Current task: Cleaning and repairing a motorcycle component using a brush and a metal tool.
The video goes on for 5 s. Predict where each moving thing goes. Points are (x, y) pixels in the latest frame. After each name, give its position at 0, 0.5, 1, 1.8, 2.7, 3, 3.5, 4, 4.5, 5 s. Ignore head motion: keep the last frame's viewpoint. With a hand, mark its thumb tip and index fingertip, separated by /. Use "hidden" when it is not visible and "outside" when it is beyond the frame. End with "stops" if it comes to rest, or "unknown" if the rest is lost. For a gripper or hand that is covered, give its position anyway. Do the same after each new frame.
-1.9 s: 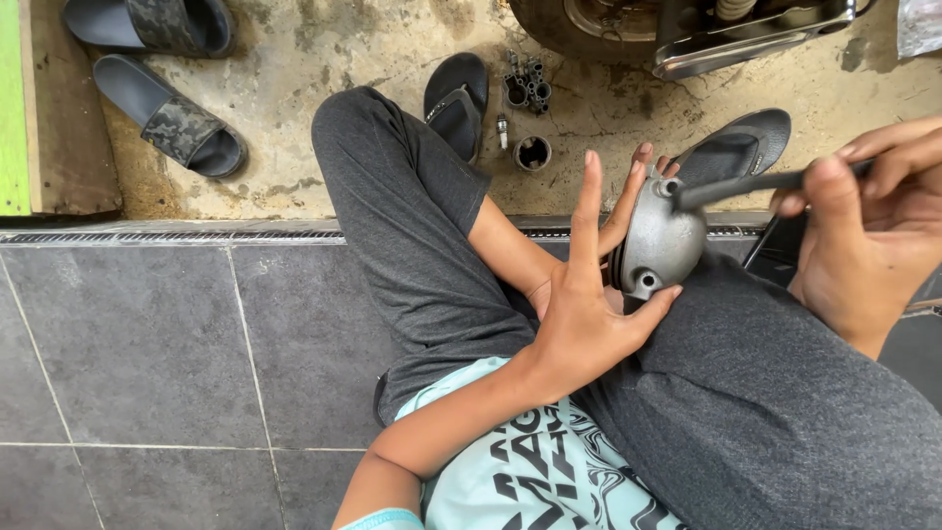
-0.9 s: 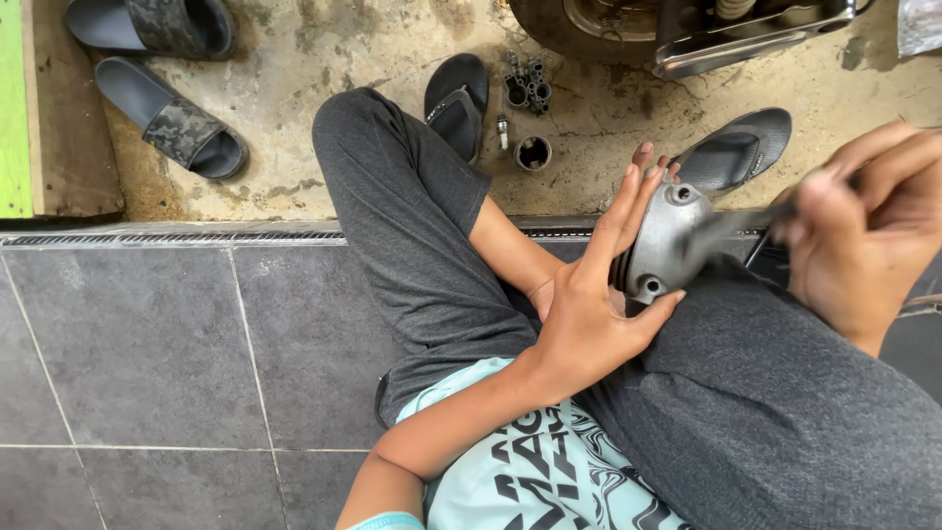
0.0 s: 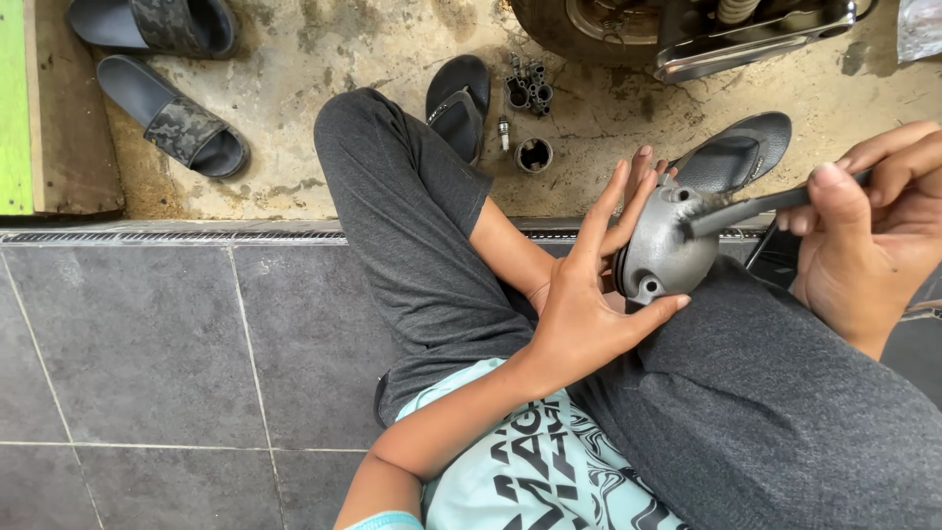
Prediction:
silver metal carburetor bowl: (670, 244) (663, 242) (673, 242) (660, 268) (674, 298) (654, 293) (662, 300) (718, 275) (702, 186) (696, 138)
dark gray wire brush: (812, 193) (812, 174) (827, 172) (810, 190) (789, 216) (736, 206) (733, 218) (812, 215) (790, 183) (781, 151)
left hand: (686, 298)/(625, 163) (675, 295)/(620, 169) (680, 295)/(633, 167) (677, 316)/(610, 194) (690, 339)/(630, 221) (674, 323)/(612, 226) (675, 332)/(622, 240) (726, 317)/(691, 190) (707, 233)/(648, 91) (696, 190)/(646, 43)
right hand: (808, 174)/(855, 209) (789, 165)/(841, 207) (797, 167)/(846, 206) (765, 196)/(805, 215) (763, 206)/(807, 228) (747, 184)/(776, 167) (771, 197)/(769, 187) (806, 193)/(847, 223) (774, 174)/(828, 198) (774, 136)/(812, 160)

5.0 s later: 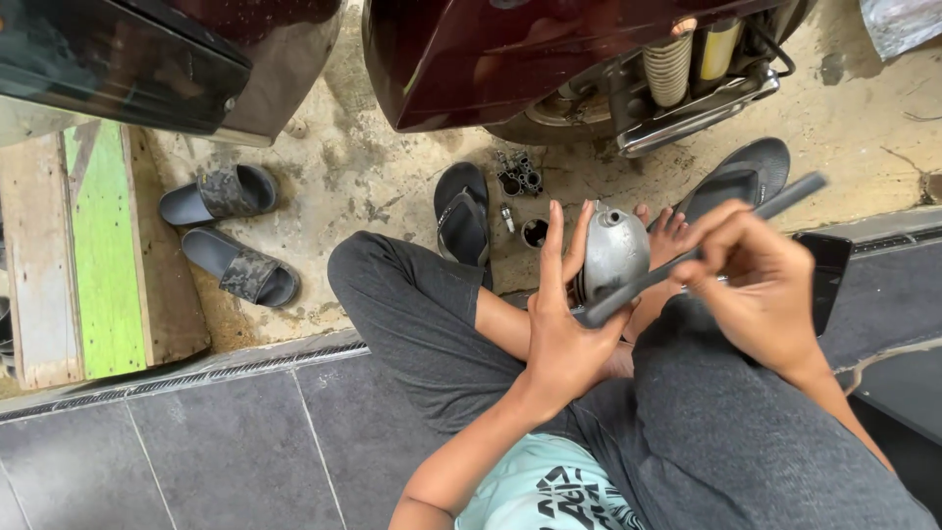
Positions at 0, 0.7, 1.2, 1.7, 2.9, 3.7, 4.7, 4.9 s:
silver metal carburetor bowl: (615, 262) (631, 275) (632, 299) (622, 303) (617, 311) (616, 307) (620, 313) (623, 318)
dark gray wire brush: (702, 249) (707, 247) (701, 263) (697, 259) (679, 265) (726, 235) (713, 243) (721, 233)
left hand: (632, 299)/(550, 203) (645, 316)/(583, 220) (647, 334)/(586, 240) (639, 336)/(576, 247) (634, 346)/(575, 259) (634, 342)/(572, 257) (636, 350)/(576, 262) (638, 352)/(582, 265)
right hand: (695, 235)/(729, 255) (698, 244)/(732, 261) (683, 255)/(726, 273) (683, 249)/(721, 267) (657, 262)/(698, 273) (683, 240)/(728, 263) (670, 259)/(715, 277) (673, 249)/(713, 267)

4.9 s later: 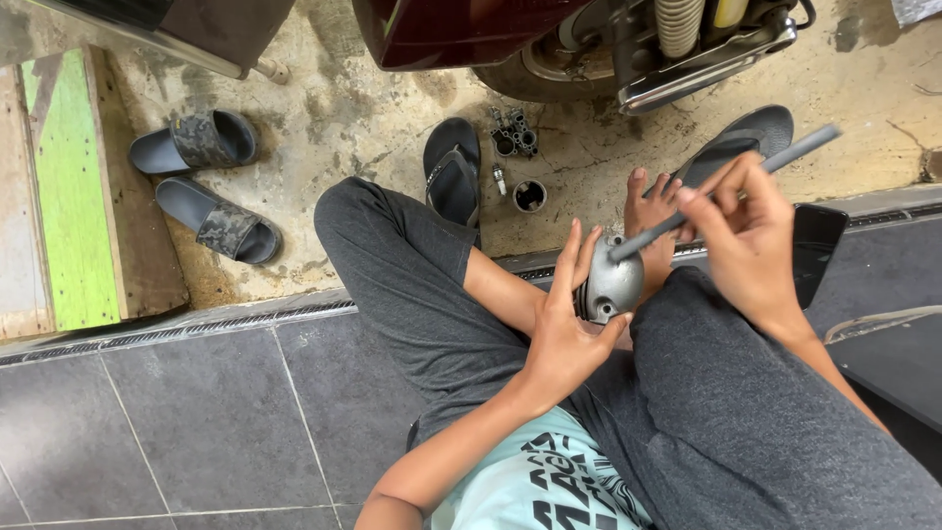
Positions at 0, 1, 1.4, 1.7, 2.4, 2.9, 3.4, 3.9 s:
silver metal carburetor bowl: (614, 280) (615, 289) (628, 295) (644, 323) (721, 380) (709, 361) (711, 344) (712, 342)
dark gray wire brush: (723, 193) (664, 229) (719, 196) (744, 198) outside (913, 260) (876, 300) (865, 314)
left hand: (626, 316)/(574, 221) (628, 328)/(601, 233) (633, 336)/(613, 243) (641, 371)/(641, 254) (704, 458)/(733, 310) (759, 421)/(703, 263) (735, 380)/(710, 270) (725, 383)/(732, 300)
right hand: (671, 210)/(711, 229) (644, 232)/(682, 246) (680, 216)/(706, 227) (712, 201)/(752, 219) outside (896, 244)/outside (866, 283)/outside (879, 289)/outside

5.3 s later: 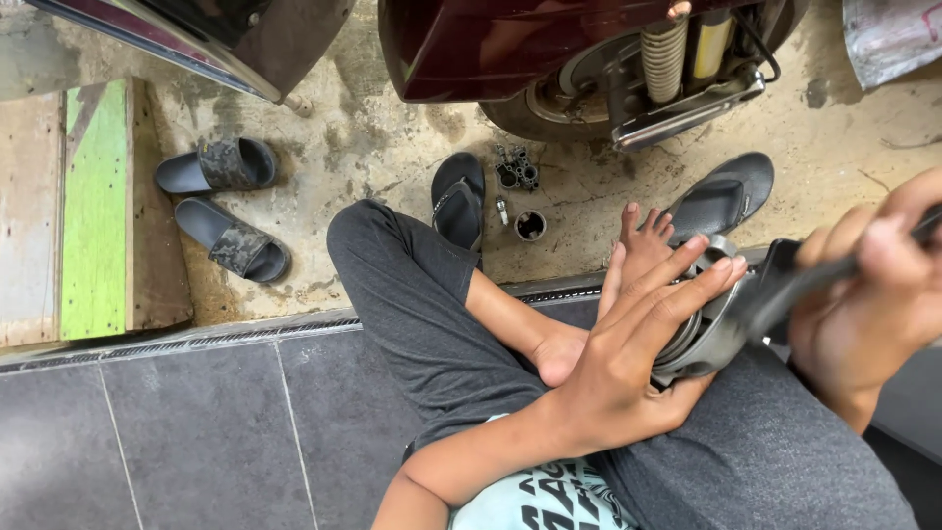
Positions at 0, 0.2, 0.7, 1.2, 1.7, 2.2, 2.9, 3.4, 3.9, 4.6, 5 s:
dark gray wire brush: (854, 262) (856, 259) (851, 258) (848, 247) (852, 243) (857, 236) (868, 215) (874, 217) (852, 212) (824, 241) (780, 266)
left hand: (714, 351)/(726, 272) (711, 350)/(724, 269) (725, 347)/(719, 262) (724, 351)/(718, 265) (726, 350)/(714, 263) (728, 352)/(713, 263) (723, 348)/(701, 262) (727, 346)/(703, 259) (725, 347)/(703, 256) (726, 350)/(715, 263) (727, 353)/(713, 263)
right hand: (867, 248)/(910, 252) (877, 237)/(886, 234) (857, 241)/(886, 246) (829, 225)/(885, 257) (838, 230)/(889, 254) (821, 236)/(880, 262) (798, 234)/(857, 265) (815, 228)/(873, 250) (794, 233)/(850, 245) (798, 244)/(848, 258) (769, 265)/(811, 274)

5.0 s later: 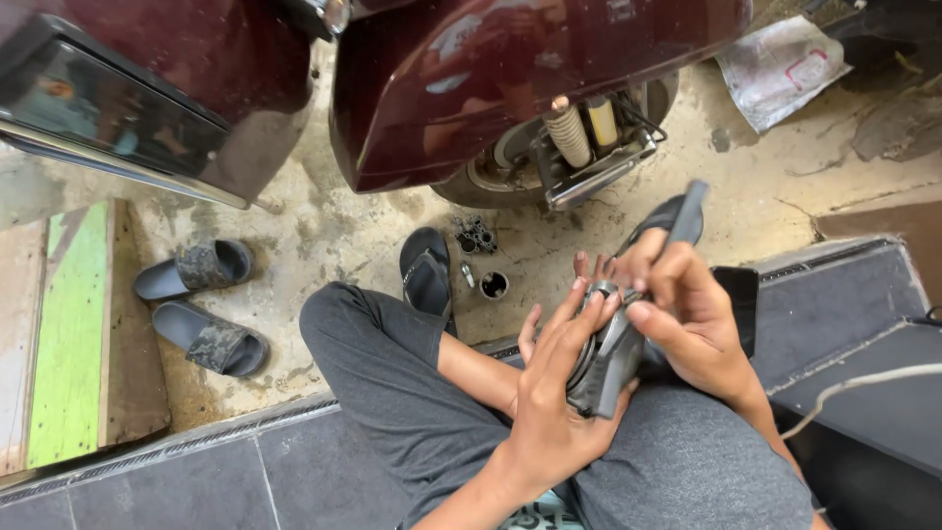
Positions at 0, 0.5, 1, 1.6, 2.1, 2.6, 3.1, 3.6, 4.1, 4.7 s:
silver metal carburetor bowl: (603, 362) (609, 348) (611, 349) (597, 328) (580, 323) (576, 326) (579, 332) stops
dark gray wire brush: (651, 294) (645, 301) (630, 322) (606, 299) (595, 297) (630, 295) (680, 249) (689, 243) (666, 248) (654, 289)
left hand: (633, 375)/(596, 300) (636, 370)/(633, 329) (633, 377)/(615, 333) (621, 349)/(599, 309) (611, 344)/(589, 304) (604, 343)/(568, 291) (606, 352)/(577, 306) (608, 358)/(574, 303) stops
right hand: (641, 295)/(675, 298) (684, 297)/(675, 230) (715, 290)/(757, 273) (707, 269)/(679, 249) (610, 282)/(571, 256) (637, 282)/(637, 260) (668, 247)/(686, 213) (677, 239)/(690, 209) (660, 244)/(669, 221) (661, 260)/(666, 239)

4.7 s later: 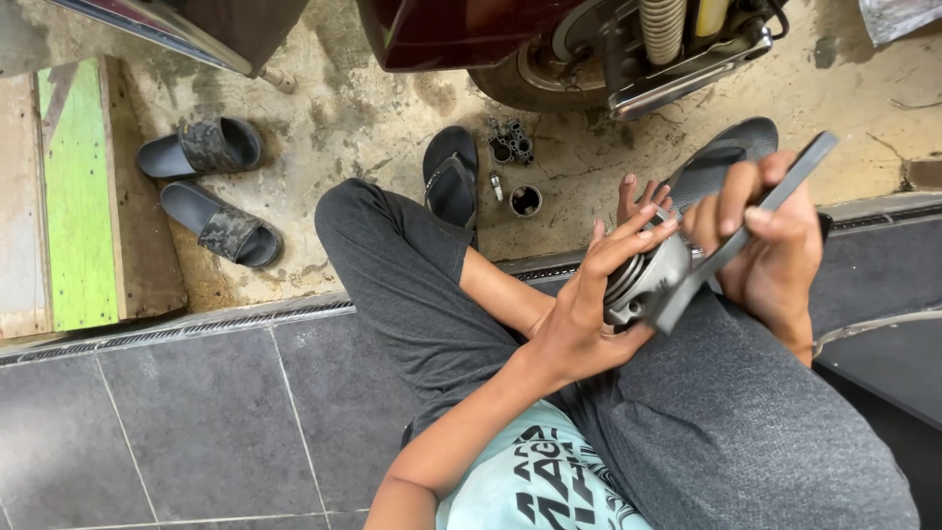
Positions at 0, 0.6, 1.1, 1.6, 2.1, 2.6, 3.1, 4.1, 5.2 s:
dark gray wire brush: (745, 231) (777, 182) (752, 201) (733, 208) (732, 217) (744, 222) (738, 237) (739, 220) (796, 193)
left hand: (671, 312)/(647, 239) (668, 308)/(643, 238) (670, 310)/(645, 238) (665, 312)/(641, 242) (665, 310)/(644, 258) (663, 310)/(637, 269) (660, 310)/(641, 278) stops
right hand: (765, 196)/(779, 170) (772, 166)/(792, 151) (781, 182)/(766, 132) (759, 181)/(750, 109) (758, 187)/(748, 114) (775, 192)/(777, 105) (767, 212)/(773, 115) (771, 183)/(770, 109) (799, 180)/(807, 118)

